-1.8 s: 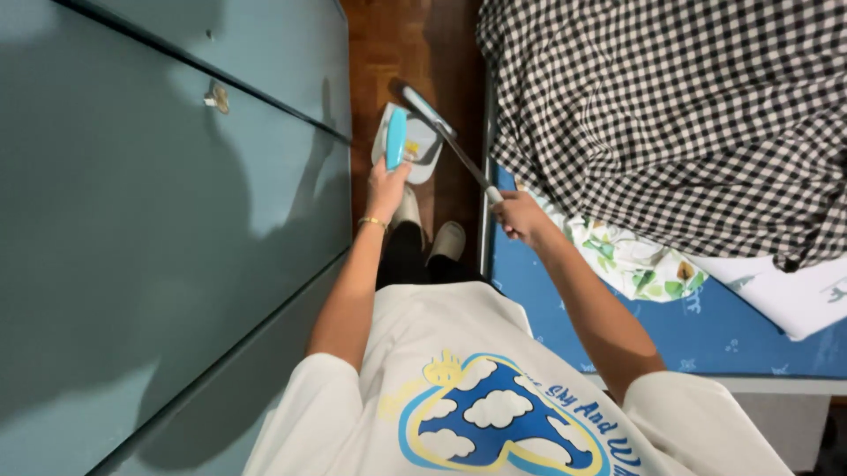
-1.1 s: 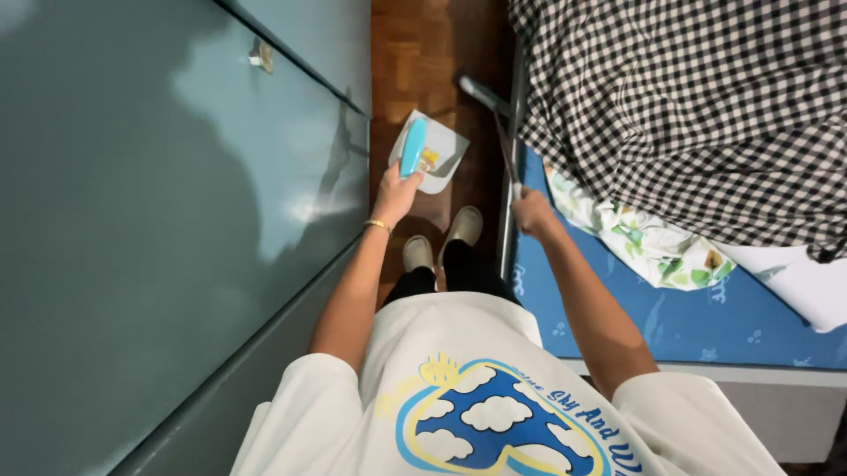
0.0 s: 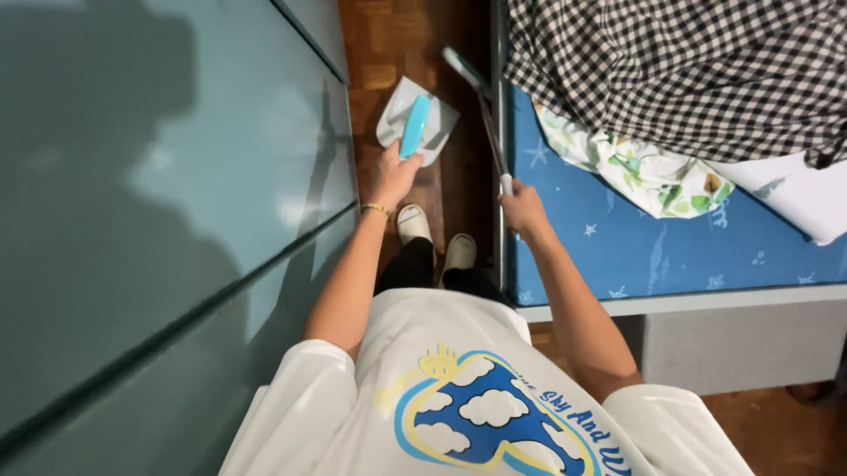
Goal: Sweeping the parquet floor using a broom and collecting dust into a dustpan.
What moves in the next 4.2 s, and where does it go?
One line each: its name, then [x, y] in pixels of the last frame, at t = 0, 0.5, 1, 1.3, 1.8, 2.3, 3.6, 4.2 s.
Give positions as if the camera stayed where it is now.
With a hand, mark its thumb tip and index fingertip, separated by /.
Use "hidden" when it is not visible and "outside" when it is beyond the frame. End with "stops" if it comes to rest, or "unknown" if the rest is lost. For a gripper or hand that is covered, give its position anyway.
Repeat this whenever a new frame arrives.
white dustpan with turquoise handle: [417, 123] [443, 165] [440, 208] [423, 227] [390, 241] [385, 262] [418, 339] [437, 393]
broom with metal handle: [491, 130] [487, 160] [476, 199] [464, 190] [433, 181] [432, 249] [466, 320] [481, 354]
left hand: [422, 154]/[414, 147] [449, 197]/[442, 188] [441, 227]/[433, 221] [418, 248]/[405, 234] [400, 275]/[391, 266] [398, 280]/[390, 272] [430, 356]/[423, 337] [441, 411]/[426, 392]
right hand: [499, 200]/[502, 188] [501, 228]/[500, 216] [513, 250]/[512, 244] [497, 241]/[497, 230] [466, 236]/[470, 215] [475, 313]/[474, 291] [485, 369]/[494, 355] [512, 402]/[514, 382]

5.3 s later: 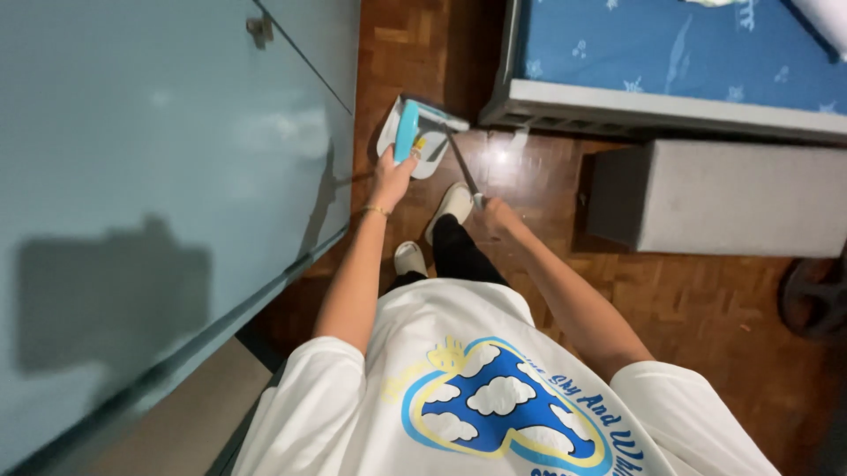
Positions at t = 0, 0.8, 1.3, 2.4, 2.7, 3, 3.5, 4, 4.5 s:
white dustpan with turquoise handle: [412, 136] [416, 208] [469, 233] [515, 258] [520, 258] [517, 261] [503, 263] [481, 264] [450, 233]
broom with metal handle: [459, 159] [498, 219] [532, 227] [603, 277] [586, 254] [562, 264] [535, 294] [550, 286] [547, 245]
crumpled white tissue: [519, 138] [519, 138] [519, 138] [519, 138] [521, 186] [516, 197] [492, 213] [467, 230] [441, 211]
left hand: [417, 156]/[411, 151] [421, 227]/[418, 218] [468, 255]/[463, 248] [501, 281]/[493, 272] [502, 279]/[494, 270] [504, 278]/[496, 266] [498, 278]/[492, 270] [472, 274]/[468, 263] [436, 253]/[433, 246]
right hand: [484, 219]/[487, 209] [515, 295]/[526, 274] [542, 291]/[548, 276] [601, 347]/[608, 329] [578, 309]/[584, 294] [565, 322]/[566, 305] [553, 363]/[550, 339] [571, 360]/[574, 343] [529, 298]/[535, 291]

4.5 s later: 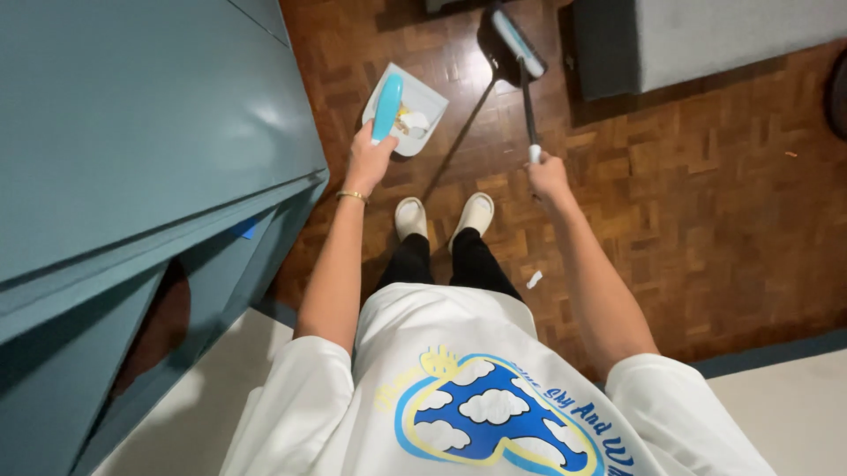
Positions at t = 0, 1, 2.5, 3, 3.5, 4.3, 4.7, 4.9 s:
white dustpan with turquoise handle: [404, 110] [336, 40] outside outside outside outside outside outside
broom with metal handle: [527, 100] [397, 48] outside outside outside outside outside outside
crumpled white tissue: [416, 122] [371, 70] hidden outside outside hidden hidden hidden
left hand: [396, 139]/[391, 132] [338, 77]/[331, 74] outside outside outside outside outside outside
right hand: [522, 168]/[529, 160] [442, 138]/[443, 121] outside outside outside outside outside outside

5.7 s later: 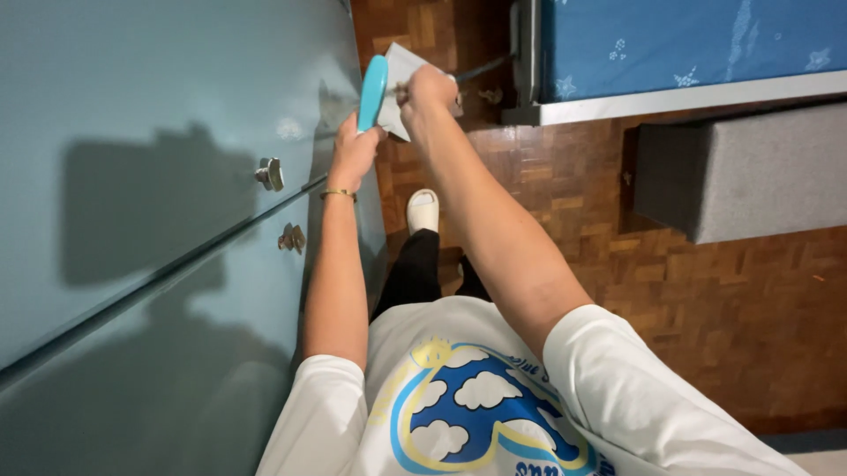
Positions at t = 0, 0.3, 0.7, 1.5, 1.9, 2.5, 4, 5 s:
white dustpan with turquoise handle: [398, 87] [409, 92] [412, 99] [415, 104] [426, 120] [460, 187] [432, 252] [441, 265]
broom with metal handle: [479, 70] [469, 82] [476, 83] [473, 103] [501, 129] [538, 152] [493, 218] [515, 246]
left hand: [377, 134]/[378, 113] [379, 131]/[379, 114] [389, 133]/[384, 126] [391, 132]/[384, 131] [416, 164]/[407, 156] [443, 243]/[439, 233] [447, 287]/[442, 281] [450, 296]/[445, 288]
right hand: [422, 81]/[419, 75] [426, 105]/[419, 95] [443, 139]/[444, 132] [437, 163]/[443, 154] [518, 180]/[516, 182] [565, 214]/[567, 187] [531, 265]/[538, 240] [552, 298]/[555, 268]

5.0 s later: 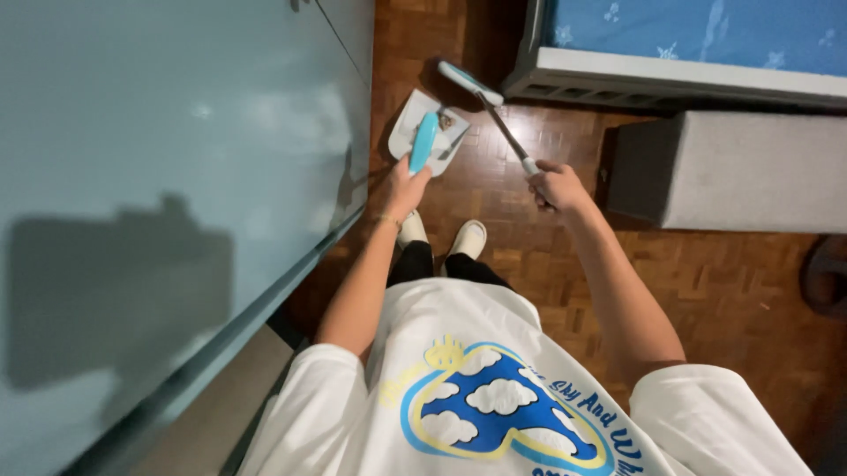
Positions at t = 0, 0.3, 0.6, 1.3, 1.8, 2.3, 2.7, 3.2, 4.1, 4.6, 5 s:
white dustpan with turquoise handle: [427, 134] [434, 150] [439, 154] [450, 172] [438, 175] [425, 194] [427, 196] [460, 202] [588, 213] stops
broom with metal handle: [502, 127] [504, 107] [491, 133] [502, 204] [511, 183] [508, 193] [476, 228] [522, 252] [688, 236] [640, 224] [626, 247]
left hand: [432, 168]/[428, 165] [434, 193]/[430, 191] [432, 199]/[429, 191] [436, 192]/[430, 186] [429, 206]/[419, 194] [418, 224]/[418, 213] [419, 224]/[418, 215] [439, 238]/[441, 228] [573, 236]/[574, 223] [567, 233]/[570, 222] [571, 228]/[571, 221]
right hand: [531, 180]/[536, 161] [534, 158]/[540, 144] [511, 187]/[514, 172] [541, 248]/[532, 236] [540, 246]/[543, 224] [509, 239]/[517, 227] [480, 279]/[489, 266] [542, 310]/[538, 294] [665, 281]/[661, 274] [620, 256]/[616, 253] [614, 286]/[611, 282]

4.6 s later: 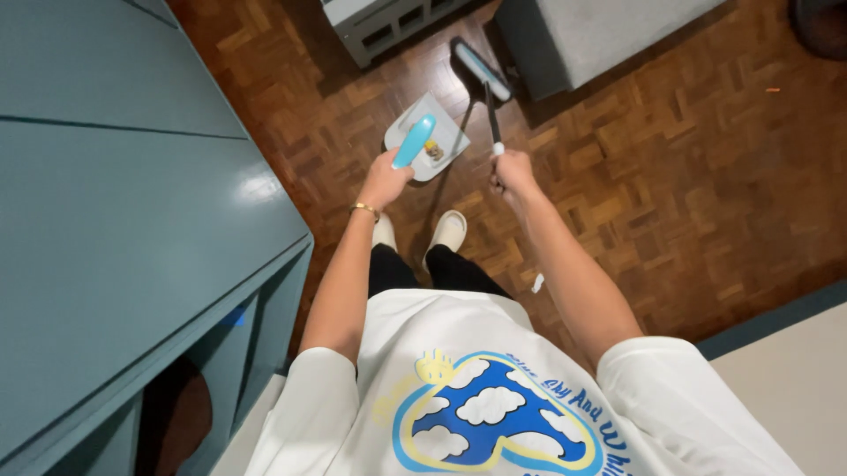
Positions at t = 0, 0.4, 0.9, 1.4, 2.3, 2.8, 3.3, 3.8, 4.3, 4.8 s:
white dustpan with turquoise handle: [425, 139] [421, 136] [418, 118] [412, 92] [403, 91] [399, 92] [397, 95] [393, 97] [399, 93] [390, 88]
broom with metal handle: [492, 115] [471, 151] [475, 137] [504, 95] [451, 132] [460, 118] [470, 93] [422, 133] [456, 110] [470, 104]
left hand: [410, 173]/[412, 160] [409, 167]/[411, 158] [404, 154]/[405, 144] [385, 114]/[389, 109] [382, 111]/[387, 105] [380, 124]/[382, 119] [380, 123]/[382, 119] [381, 120]/[383, 115] [368, 115]/[370, 110] [371, 116]/[372, 112]
right hand: [495, 158]/[491, 157] [482, 195]/[480, 193] [479, 189]/[477, 187] [487, 134]/[483, 134] [453, 176]/[451, 176] [467, 172]/[466, 168] [467, 143]/[465, 139] [423, 187]/[428, 180] [464, 164]/[461, 158] [460, 153]/[460, 151]

